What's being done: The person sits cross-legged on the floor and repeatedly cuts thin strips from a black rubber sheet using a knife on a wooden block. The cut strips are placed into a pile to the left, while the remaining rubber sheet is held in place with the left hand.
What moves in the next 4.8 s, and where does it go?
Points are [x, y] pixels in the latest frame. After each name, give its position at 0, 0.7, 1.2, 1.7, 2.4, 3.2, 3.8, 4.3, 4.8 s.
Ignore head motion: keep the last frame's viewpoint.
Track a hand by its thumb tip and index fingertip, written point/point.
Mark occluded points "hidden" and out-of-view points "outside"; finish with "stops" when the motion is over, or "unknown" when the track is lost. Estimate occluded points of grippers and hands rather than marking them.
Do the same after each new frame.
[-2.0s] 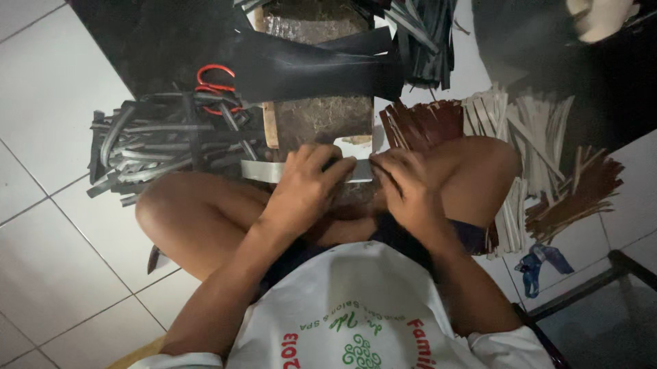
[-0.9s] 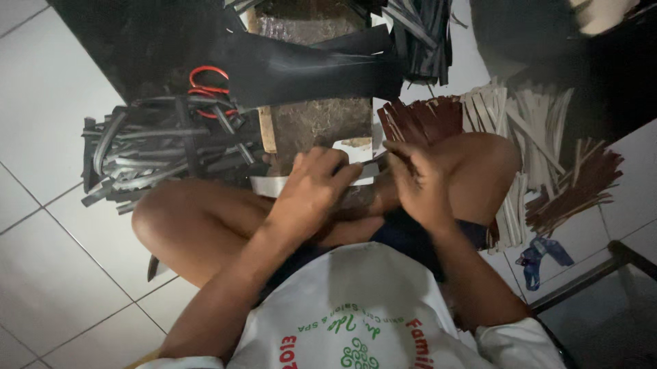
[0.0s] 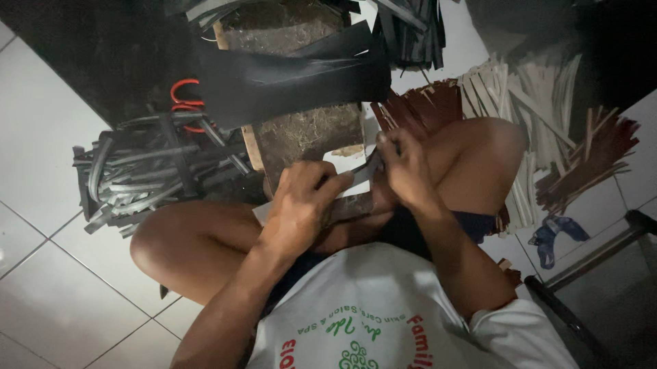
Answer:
black rubber strip: [351, 180] [363, 179] [371, 175] [451, 125] [341, 194] [274, 205] [326, 190] [352, 175] [360, 173]
left hand: [334, 196]/[348, 177] [339, 196]/[357, 177] [356, 204]/[367, 176] [391, 214]/[393, 190] [319, 218]/[332, 183] [336, 213]/[348, 186] [343, 214]/[349, 183] [336, 193]/[352, 172] [339, 188]/[355, 171]
right hand: [382, 138]/[378, 144] [386, 124]/[388, 132] [381, 110]/[388, 112] [523, 150]/[534, 127] [376, 191]/[369, 174] [379, 191]/[365, 182] [373, 155]/[372, 157] [380, 140]/[378, 145] [385, 130]/[382, 134]

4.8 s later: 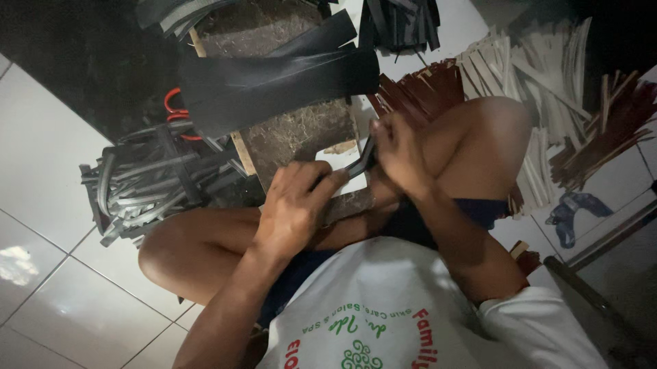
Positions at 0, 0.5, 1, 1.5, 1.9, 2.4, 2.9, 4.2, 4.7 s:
black rubber strip: [352, 171] [357, 169] [363, 165] [368, 154] [389, 139] [407, 98] outside hidden hidden
black rubber strip: hidden hidden hidden hidden hidden hidden hidden [256, 227] [300, 216]
left hand: [329, 191]/[343, 172] [328, 191]/[344, 170] [334, 189]/[348, 170] [340, 195]/[359, 169] [378, 190]/[376, 173] [353, 181]/[354, 164] [267, 134]/[257, 97] [327, 219]/[330, 199] [336, 217]/[345, 192]
right hand: [377, 123]/[375, 127] [376, 115]/[379, 118] [380, 110]/[378, 111] [374, 100]/[383, 104] [421, 63]/[428, 61] outside outside [367, 191]/[351, 184] [371, 167]/[369, 161]

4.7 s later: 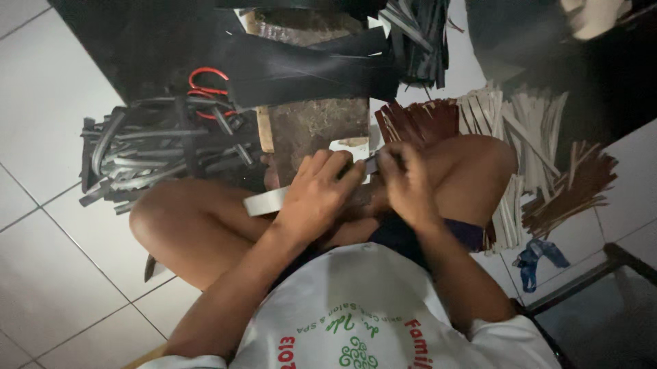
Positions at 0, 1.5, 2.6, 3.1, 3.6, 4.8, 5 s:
black rubber strip: [313, 186] [370, 165] [383, 159] [434, 201] [348, 171] [315, 176] [321, 175]
left hand: [348, 188]/[361, 166] [342, 173]/[359, 157] [369, 191]/[375, 166] [402, 175]/[417, 160] [331, 192]/[338, 155] [349, 188]/[361, 157] [359, 180]/[367, 153]
right hand: [383, 156]/[381, 151] [389, 125]/[390, 136] [402, 92]/[391, 91] [460, 226]/[468, 207] [378, 176]/[377, 157] [384, 151]/[384, 145] [378, 147]/[376, 149]

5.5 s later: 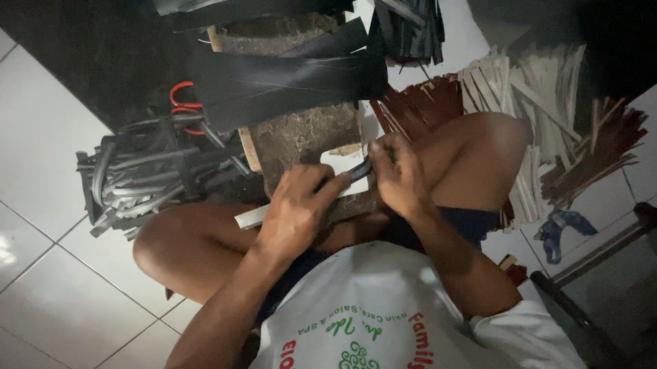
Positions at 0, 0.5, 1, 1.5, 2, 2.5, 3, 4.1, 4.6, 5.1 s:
black rubber strip: [347, 176] [357, 173] [361, 173] [368, 170] [373, 161] [378, 158] [441, 128] hidden hidden hidden
black rubber strip: hidden hidden hidden hidden hidden hidden hidden [307, 88] [284, 221] [263, 223]
left hand: [331, 201]/[345, 176] [336, 195]/[350, 173] [337, 193]/[355, 171] [340, 195]/[359, 173] [355, 191]/[368, 173] [375, 191]/[381, 176] [382, 194]/[374, 180] [267, 123]/[288, 85] [315, 235]/[313, 212] [334, 221]/[336, 197]
right hand: [374, 147]/[374, 150] [379, 138]/[378, 141] [379, 127]/[379, 132] [382, 120]/[382, 126] [380, 115]/[385, 122] [384, 103]/[390, 97] [511, 58]/[512, 62] [348, 112]/[353, 86] [353, 218]/[340, 211] [370, 199]/[353, 185]

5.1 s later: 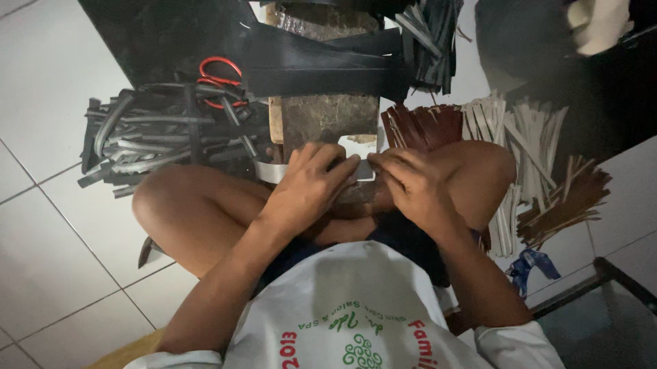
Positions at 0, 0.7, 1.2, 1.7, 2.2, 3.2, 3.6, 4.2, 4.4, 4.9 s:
black rubber strip: [285, 173] [321, 176] [330, 167] [371, 158] [377, 158] [451, 117] [411, 112] [297, 157] [296, 157] [292, 158]
left hand: [352, 182]/[359, 160] [354, 179]/[367, 153] [355, 173]/[369, 150] [352, 166]/[370, 147] [354, 165]/[372, 147] [381, 172]/[393, 151] [406, 134]/[414, 133] [363, 165]/[368, 143] [361, 164]/[365, 146] [350, 173]/[366, 147]
right hand: [384, 173]/[373, 155] [395, 153]/[391, 140] [387, 138]/[384, 143] [397, 126]/[392, 134] [403, 117]/[402, 126] [527, 82]/[531, 84] [366, 268]/[378, 242] [383, 155]/[381, 140] [382, 154]/[379, 138] [386, 161]/[375, 146]

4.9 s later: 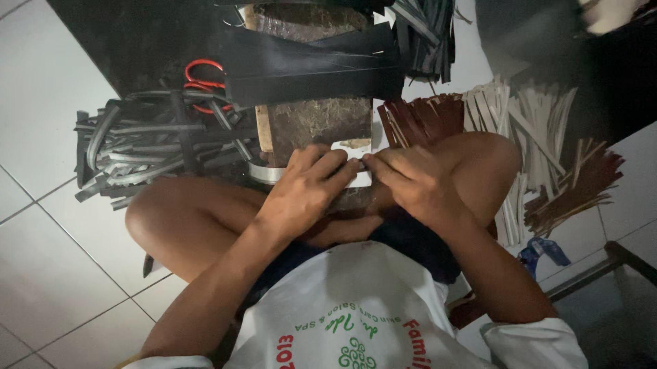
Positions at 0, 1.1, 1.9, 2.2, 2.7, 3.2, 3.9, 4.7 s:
black rubber strip: [279, 175] [332, 168] [370, 162] [375, 160] [381, 153] [391, 147] hidden hidden
left hand: [342, 188]/[357, 160] [347, 177]/[361, 154] [350, 170]/[368, 153] [352, 171]/[372, 154] [356, 173]/[375, 156] [386, 177]/[385, 161] outside [304, 187]/[298, 174]
right hand: [380, 172]/[367, 157] [387, 134]/[382, 139] [396, 117]/[396, 123] [397, 113]/[398, 115] [395, 100]/[397, 106] [421, 87]/[429, 88] outside [375, 172]/[365, 164]

